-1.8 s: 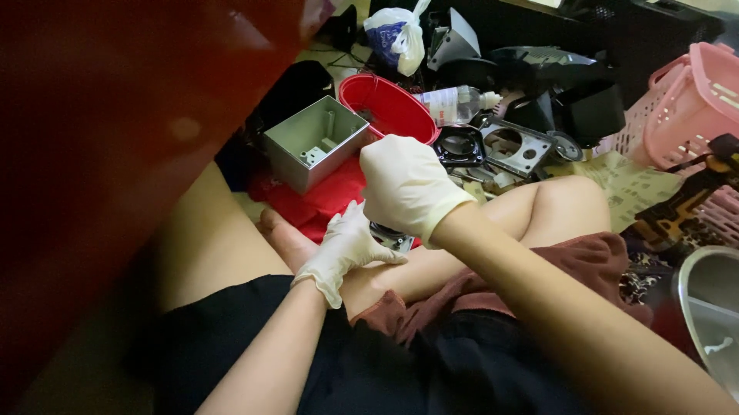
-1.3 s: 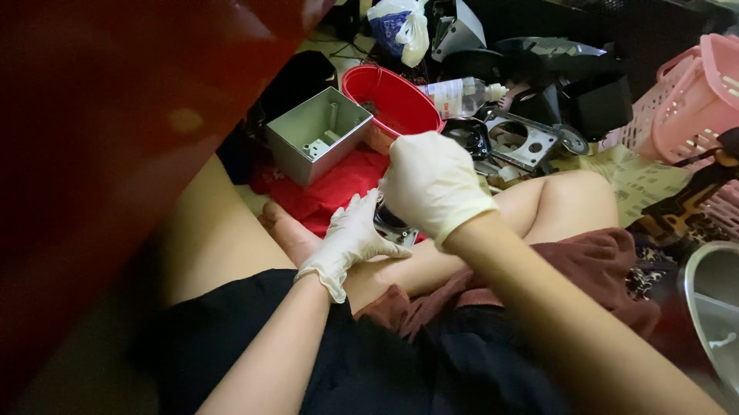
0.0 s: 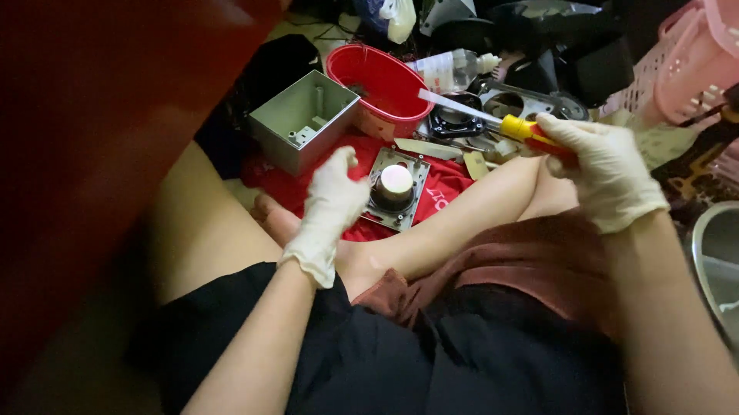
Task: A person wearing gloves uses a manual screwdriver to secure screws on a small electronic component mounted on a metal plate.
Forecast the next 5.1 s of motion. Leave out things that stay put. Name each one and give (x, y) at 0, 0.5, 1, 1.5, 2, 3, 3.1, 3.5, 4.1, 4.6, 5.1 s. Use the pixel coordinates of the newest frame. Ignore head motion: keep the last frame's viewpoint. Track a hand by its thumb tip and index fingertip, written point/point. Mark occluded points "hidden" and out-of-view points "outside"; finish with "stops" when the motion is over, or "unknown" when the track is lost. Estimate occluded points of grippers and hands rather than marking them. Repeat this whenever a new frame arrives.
yellow and red screwdriver: (516, 128) (537, 136) (536, 136) (533, 131) (540, 127) stops
left hand: (363, 182)/(353, 154) (446, 157)/(448, 154) (414, 148)/(422, 140) (426, 157)/(428, 155) (440, 162)/(439, 158) (357, 163)/(342, 158) (354, 160)/(342, 151) (334, 154)/(343, 151) (334, 158)/(346, 158) (349, 162)/(349, 156) (346, 158)/(348, 158)
right hand: (550, 120)/(537, 124) (566, 132)/(552, 142) (571, 135)/(554, 143) (566, 130)/(552, 139) (572, 126)/(556, 133) (583, 123)/(565, 131) stops

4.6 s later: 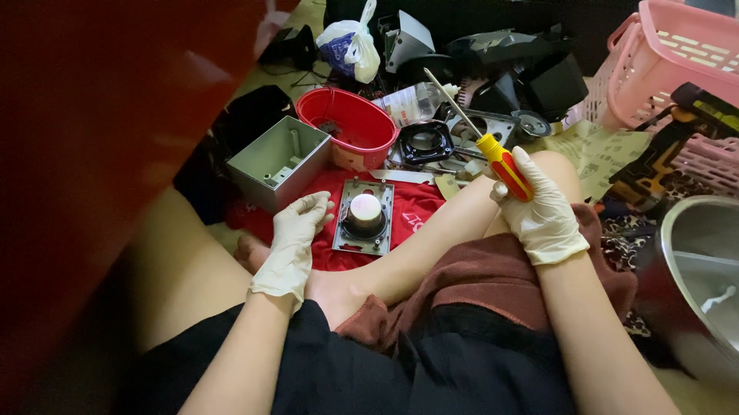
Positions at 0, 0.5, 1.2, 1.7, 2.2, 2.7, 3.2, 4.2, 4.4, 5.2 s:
right hand: (519, 143)/(512, 152) (520, 142)/(512, 151) (511, 146)/(505, 151) (513, 143)/(507, 152) (511, 143)/(507, 152) (510, 144)/(504, 152) (511, 144)/(505, 152) (509, 144)/(506, 154) (510, 144)/(506, 153) (505, 163)/(511, 143)

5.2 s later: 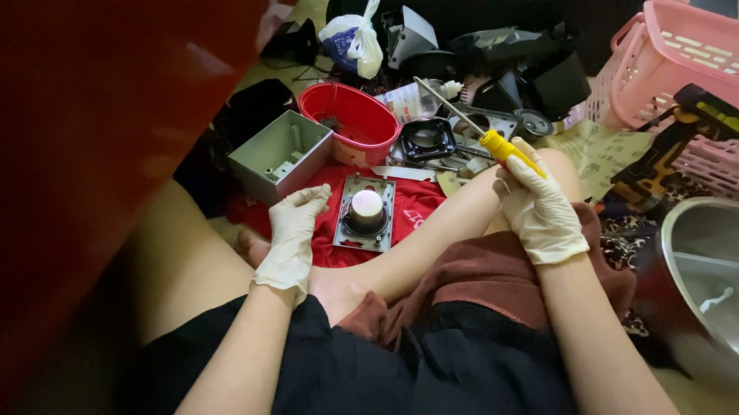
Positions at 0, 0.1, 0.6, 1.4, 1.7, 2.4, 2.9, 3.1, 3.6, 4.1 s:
left hand: (331, 190)/(322, 186) (328, 193)/(320, 193) (336, 197)/(328, 203) (339, 205)/(330, 211) (336, 215)/(330, 215) (338, 219)/(335, 218) (334, 211)/(329, 210) (335, 210)/(327, 208) (335, 208)/(326, 208) (330, 206)/(319, 205)

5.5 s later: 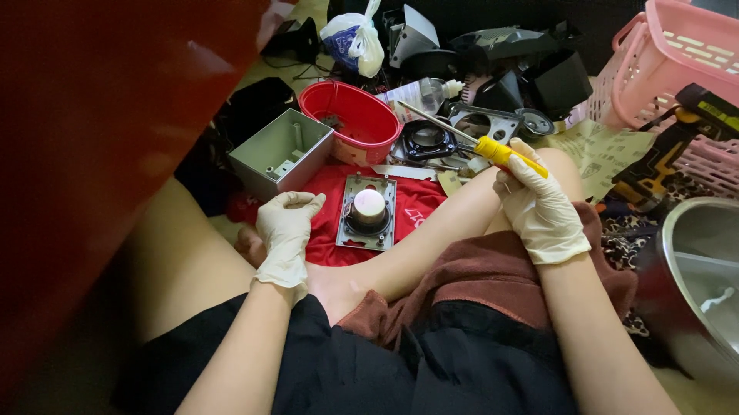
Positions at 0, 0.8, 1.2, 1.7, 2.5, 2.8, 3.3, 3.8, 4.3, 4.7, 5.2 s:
yellow and red screwdriver: (486, 148) (486, 152) (501, 179) (507, 155) (572, 181) (571, 184) (570, 189) (567, 178) (544, 160) (542, 161) (523, 163)
left hand: (324, 199)/(311, 198) (317, 193)/(307, 196) (306, 187)/(300, 193) (317, 194)/(305, 196) (301, 187)/(299, 193) (308, 188)/(303, 192) (312, 191)/(304, 195) (311, 187)/(307, 192) (338, 192)/(337, 190) (342, 201)/(342, 198) (343, 210)/(344, 207)
right hand: (513, 161)/(518, 142) (516, 158)/(518, 141) (536, 151)/(524, 150) (535, 150)/(536, 147) (606, 154)/(576, 179) (605, 153)/(572, 176) (607, 154)/(577, 176) (600, 152)/(584, 176) (580, 155)/(558, 148) (575, 152)/(562, 156) (552, 151)/(535, 155)

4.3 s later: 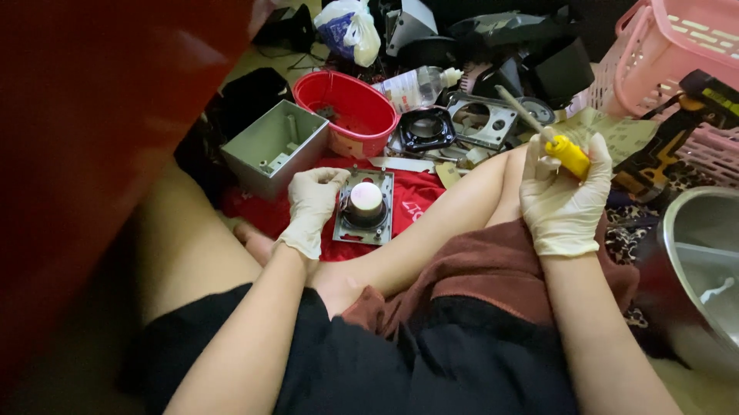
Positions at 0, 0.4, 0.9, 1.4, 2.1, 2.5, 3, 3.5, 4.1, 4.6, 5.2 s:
yellow and red screwdriver: (558, 145) (556, 147) (536, 148) (541, 144) (537, 145) (535, 145) (430, 121) (397, 138) (379, 142) (361, 122) (377, 126)
left hand: (343, 178)/(341, 176) (346, 187)/(346, 184) (348, 196)/(349, 193) (348, 199)/(349, 195) (349, 199)/(349, 192) (351, 201)/(352, 192) (351, 199)/(348, 195) (350, 204)/(352, 195) (346, 204)/(350, 197) (357, 179)/(356, 153) (381, 149)/(382, 139)
right hand: (597, 139)/(573, 133) (591, 136)/(577, 141) (567, 135)/(549, 140) (572, 130)/(553, 134) (571, 130)/(553, 134) (569, 128)/(552, 135) (440, 120)/(437, 107) (392, 137)/(391, 131) (371, 145)/(372, 140) (344, 111)/(367, 118) (367, 122)/(366, 101)

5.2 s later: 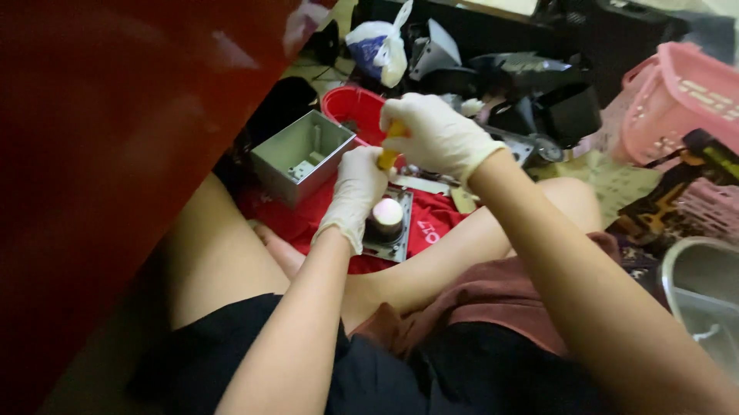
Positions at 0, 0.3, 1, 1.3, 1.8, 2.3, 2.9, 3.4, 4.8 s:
yellow and red screwdriver: (390, 150) (379, 162) (376, 155) (379, 158) (379, 162) (373, 161) (370, 159) (386, 158) (380, 170)
left hand: (388, 171)/(390, 162) (388, 170)/(383, 160) (389, 163)/(382, 150) (398, 161)/(380, 148) (395, 169)/(377, 158) (393, 169)/(378, 156) (383, 166)/(375, 149) (400, 170)/(391, 155) (404, 189)/(388, 166)
right hand: (386, 148)/(386, 127) (366, 141)/(396, 133) (380, 146)/(382, 129) (368, 130)/(399, 131) (367, 138)/(390, 130) (371, 144)/(382, 127) (366, 146)/(376, 138) (382, 121)/(409, 131) (377, 149)/(391, 138)

